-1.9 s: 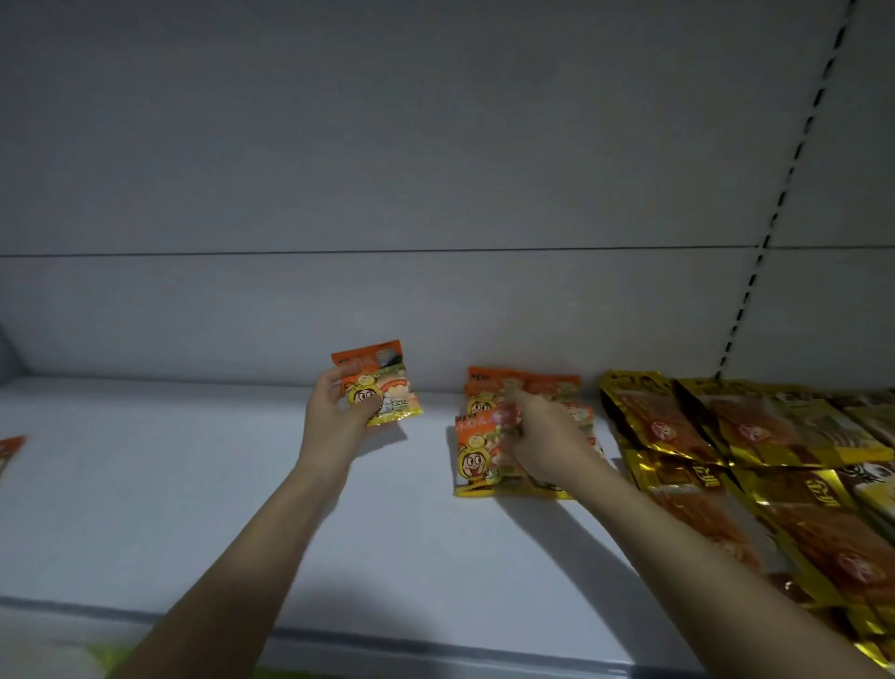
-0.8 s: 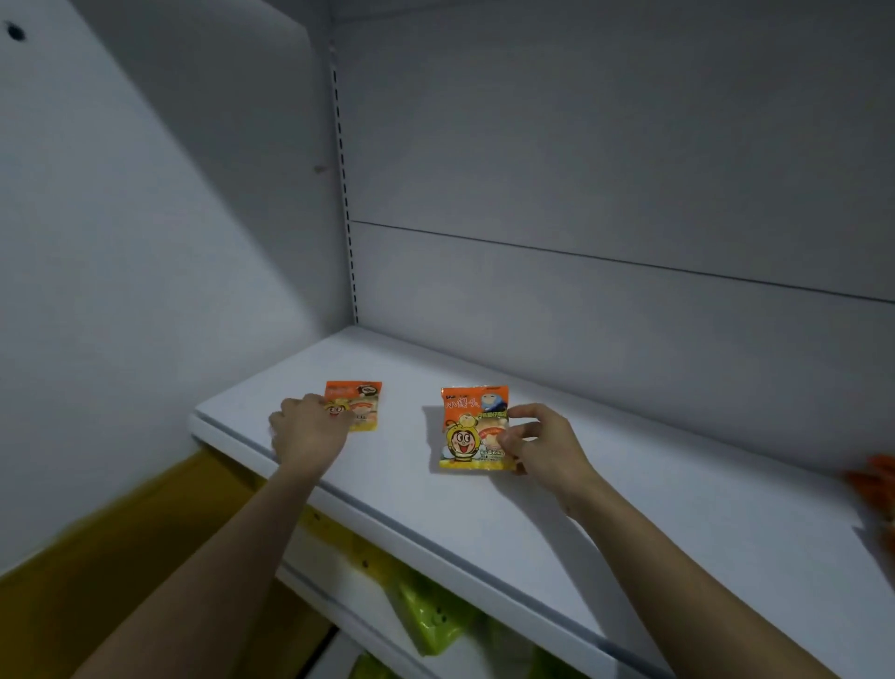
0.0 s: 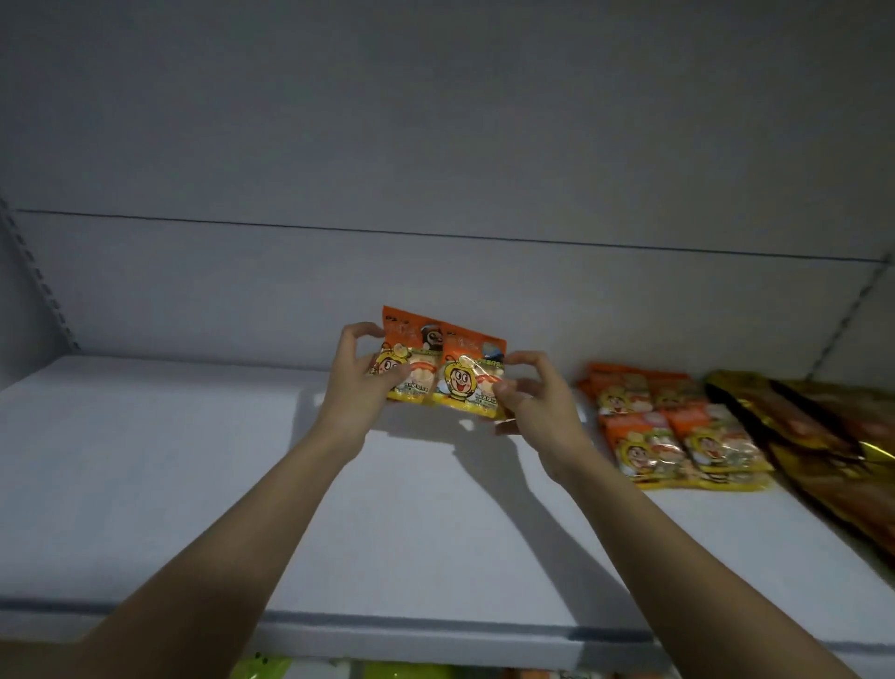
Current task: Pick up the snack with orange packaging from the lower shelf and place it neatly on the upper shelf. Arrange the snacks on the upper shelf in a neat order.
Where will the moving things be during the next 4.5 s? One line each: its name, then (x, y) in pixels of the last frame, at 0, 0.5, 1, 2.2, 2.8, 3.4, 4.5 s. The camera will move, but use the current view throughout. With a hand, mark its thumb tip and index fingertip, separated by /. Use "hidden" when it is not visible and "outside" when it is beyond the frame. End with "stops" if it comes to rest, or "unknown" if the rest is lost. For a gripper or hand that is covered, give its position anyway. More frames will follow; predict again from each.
small orange cartoon snack packet: (470, 372) (719, 369) (718, 382) (691, 397) (680, 394) (688, 396) (688, 396)
small orange cartoon snack packet: (410, 356) (615, 363) (642, 379) (638, 390) (626, 392) (633, 388) (633, 388)
left hand: (409, 370)/(385, 337) (617, 375)/(635, 352) (670, 392)/(616, 360) (635, 391)/(636, 397) (650, 378)/(613, 378) (709, 506)/(690, 447) (825, 424)/(792, 394)
right hand: (498, 386)/(503, 364) (744, 375)/(722, 365) (735, 386)/(741, 376) (684, 393)/(688, 385) (674, 386)/(693, 379) (733, 516)/(697, 436) (858, 440)/(827, 393)

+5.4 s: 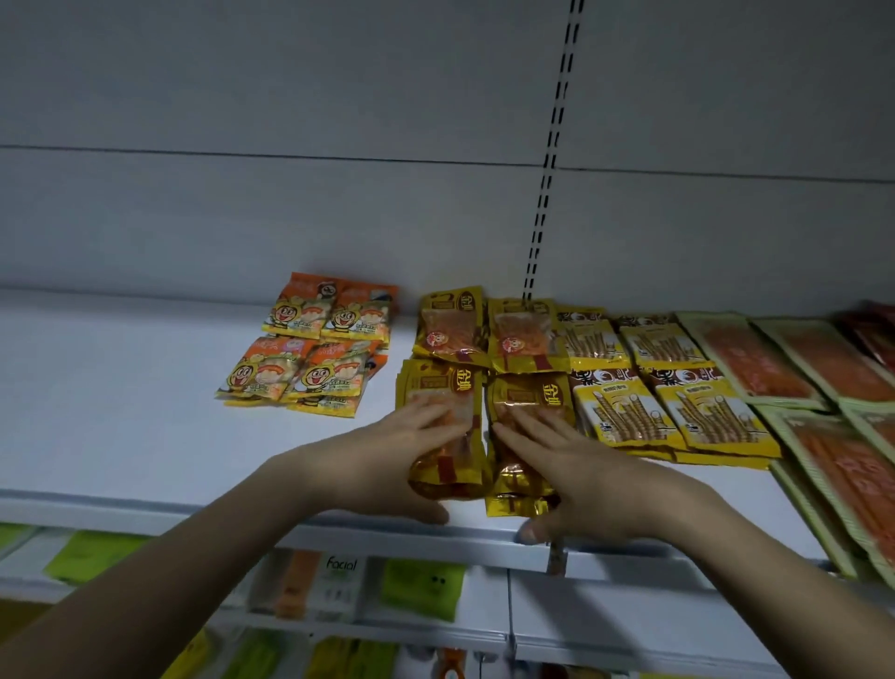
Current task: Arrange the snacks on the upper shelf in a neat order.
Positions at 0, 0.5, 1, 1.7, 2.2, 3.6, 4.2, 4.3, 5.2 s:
left hand: (450, 512)/(485, 408) (454, 478)/(470, 400) (486, 357)/(478, 315) (485, 467)/(480, 391) (524, 410)/(533, 341) (648, 458)/(658, 406) (754, 417)/(708, 365) (779, 395)/(748, 356) (893, 428)/(869, 416)
right hand: (518, 535)/(490, 415) (514, 500)/(491, 411) (511, 362)/(513, 311) (514, 499)/(493, 402) (613, 373)/(602, 324) (712, 460)/(661, 382) (756, 401)/(733, 336) (816, 360)/(787, 330) outside/(867, 368)

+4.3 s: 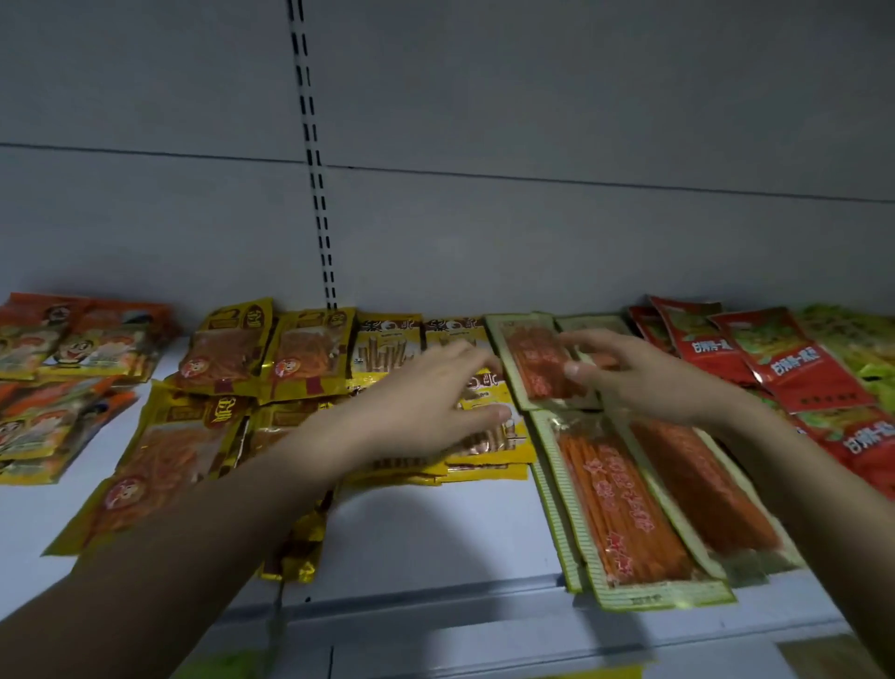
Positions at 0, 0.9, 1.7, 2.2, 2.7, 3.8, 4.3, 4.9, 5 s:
red snack bag with green picture: (790, 358) (790, 358) (790, 358) (790, 358) (790, 358) (790, 358) (774, 345) (778, 335) (775, 335)
left hand: (516, 408)/(506, 365) (631, 424)/(617, 413) (685, 593)/(656, 456) (674, 591)/(639, 455) (612, 386)/(559, 366) (716, 408)/(689, 354) (739, 356)/(714, 333) (734, 357)/(699, 340) (730, 359)/(701, 334)
right hand: (560, 366)/(546, 334) (653, 401)/(619, 366) (720, 592)/(664, 439) (717, 586)/(660, 432) (608, 370)/(610, 359) (758, 373)/(727, 340) (774, 354)/(744, 335) (779, 348)/(752, 328) (780, 349)/(754, 329)

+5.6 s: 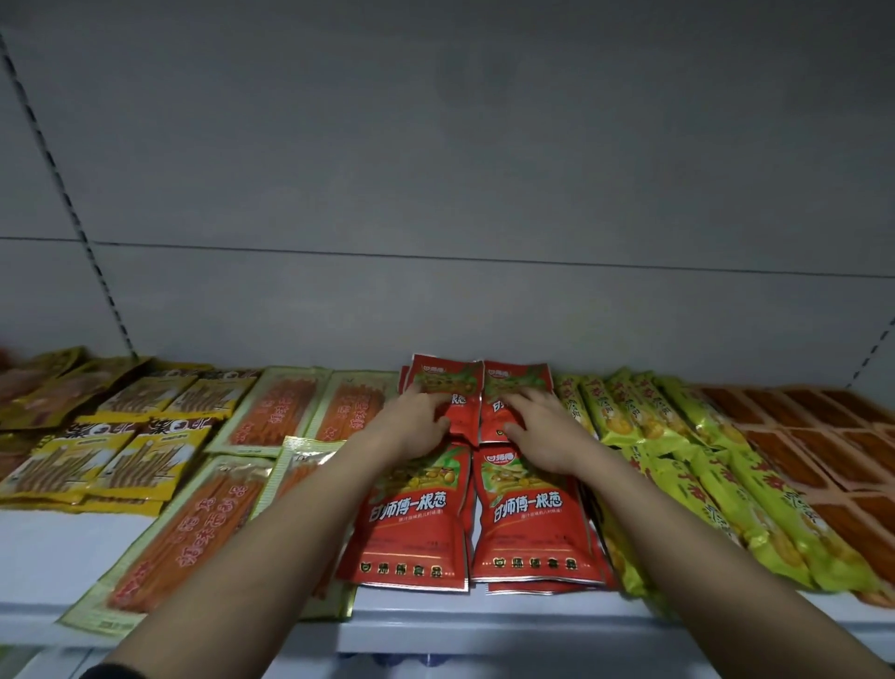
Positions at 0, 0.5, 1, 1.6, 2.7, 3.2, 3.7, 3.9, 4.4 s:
left hand: (447, 417)/(450, 389) (451, 616)/(474, 479) (457, 590)/(471, 471) (467, 598)/(475, 463) (634, 424)/(613, 408) (626, 421)/(627, 396) (655, 412)/(645, 393) (694, 447)/(675, 419) (741, 591)/(691, 484)
right hand: (501, 422)/(500, 389) (511, 608)/(481, 470) (517, 598)/(488, 470) (517, 606)/(485, 469) (669, 415)/(659, 380) (651, 421)/(638, 389) (663, 415)/(652, 377) (699, 467)/(667, 411) (738, 594)/(680, 474)

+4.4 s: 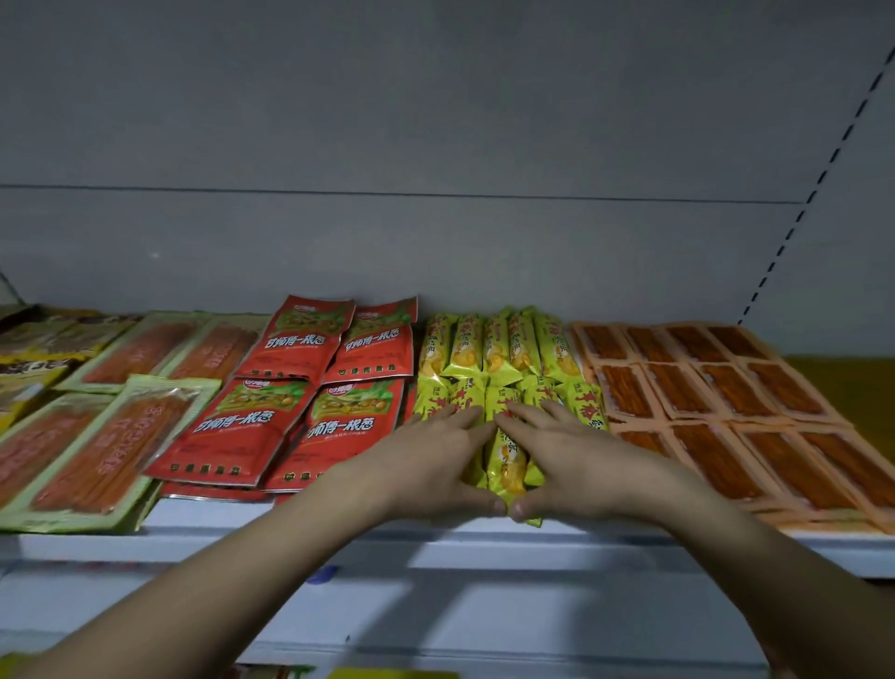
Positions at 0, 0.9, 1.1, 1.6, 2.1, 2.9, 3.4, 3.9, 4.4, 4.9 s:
left hand: (507, 508)/(502, 413) (501, 500)/(512, 416) (517, 510)/(521, 422) (628, 397)/(604, 338) (656, 357)/(623, 340) (679, 359)/(640, 338) (673, 392)/(658, 386) (709, 417)/(692, 389) (743, 451)/(712, 407) (700, 535)/(693, 454)
right hand: (507, 511)/(491, 404) (544, 500)/(537, 409) (540, 500)/(534, 408) (623, 409)/(622, 340) (713, 351)/(697, 327) (698, 350)/(693, 339) (707, 416)/(681, 373) (750, 407)/(735, 372) (769, 443)/(744, 379) (755, 530)/(699, 446)

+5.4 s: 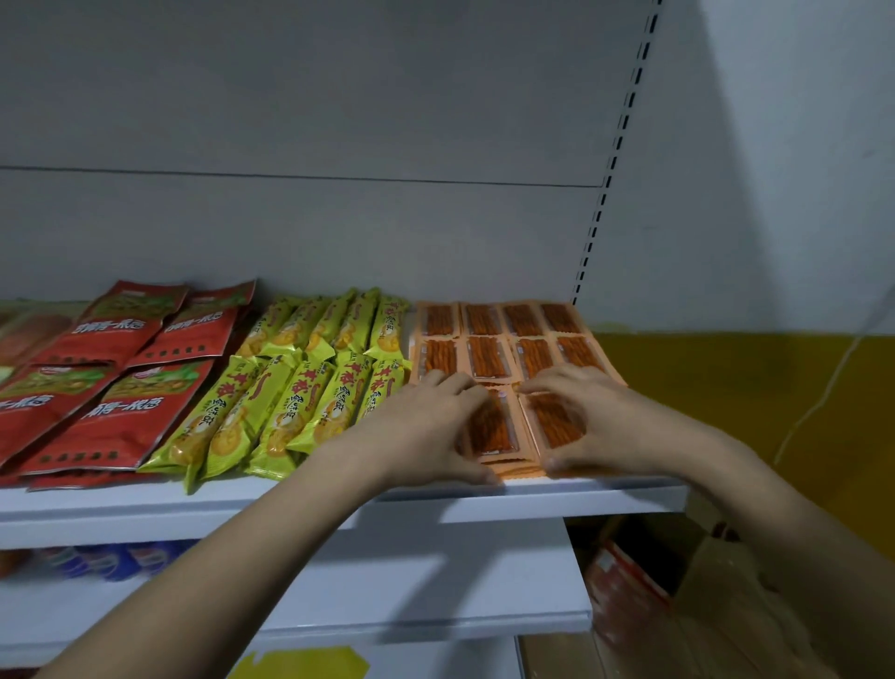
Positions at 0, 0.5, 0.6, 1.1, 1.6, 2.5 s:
left hand: (498, 480)/(493, 396) (565, 466)/(547, 385) (568, 466)/(556, 390) (569, 465)/(548, 406) (543, 467)/(520, 403) (478, 338)/(455, 328)
right hand: (536, 463)/(510, 378) (587, 470)/(566, 387) (591, 474)/(570, 396) (601, 478)/(577, 399) (584, 376)/(574, 371) (524, 329)/(550, 323)

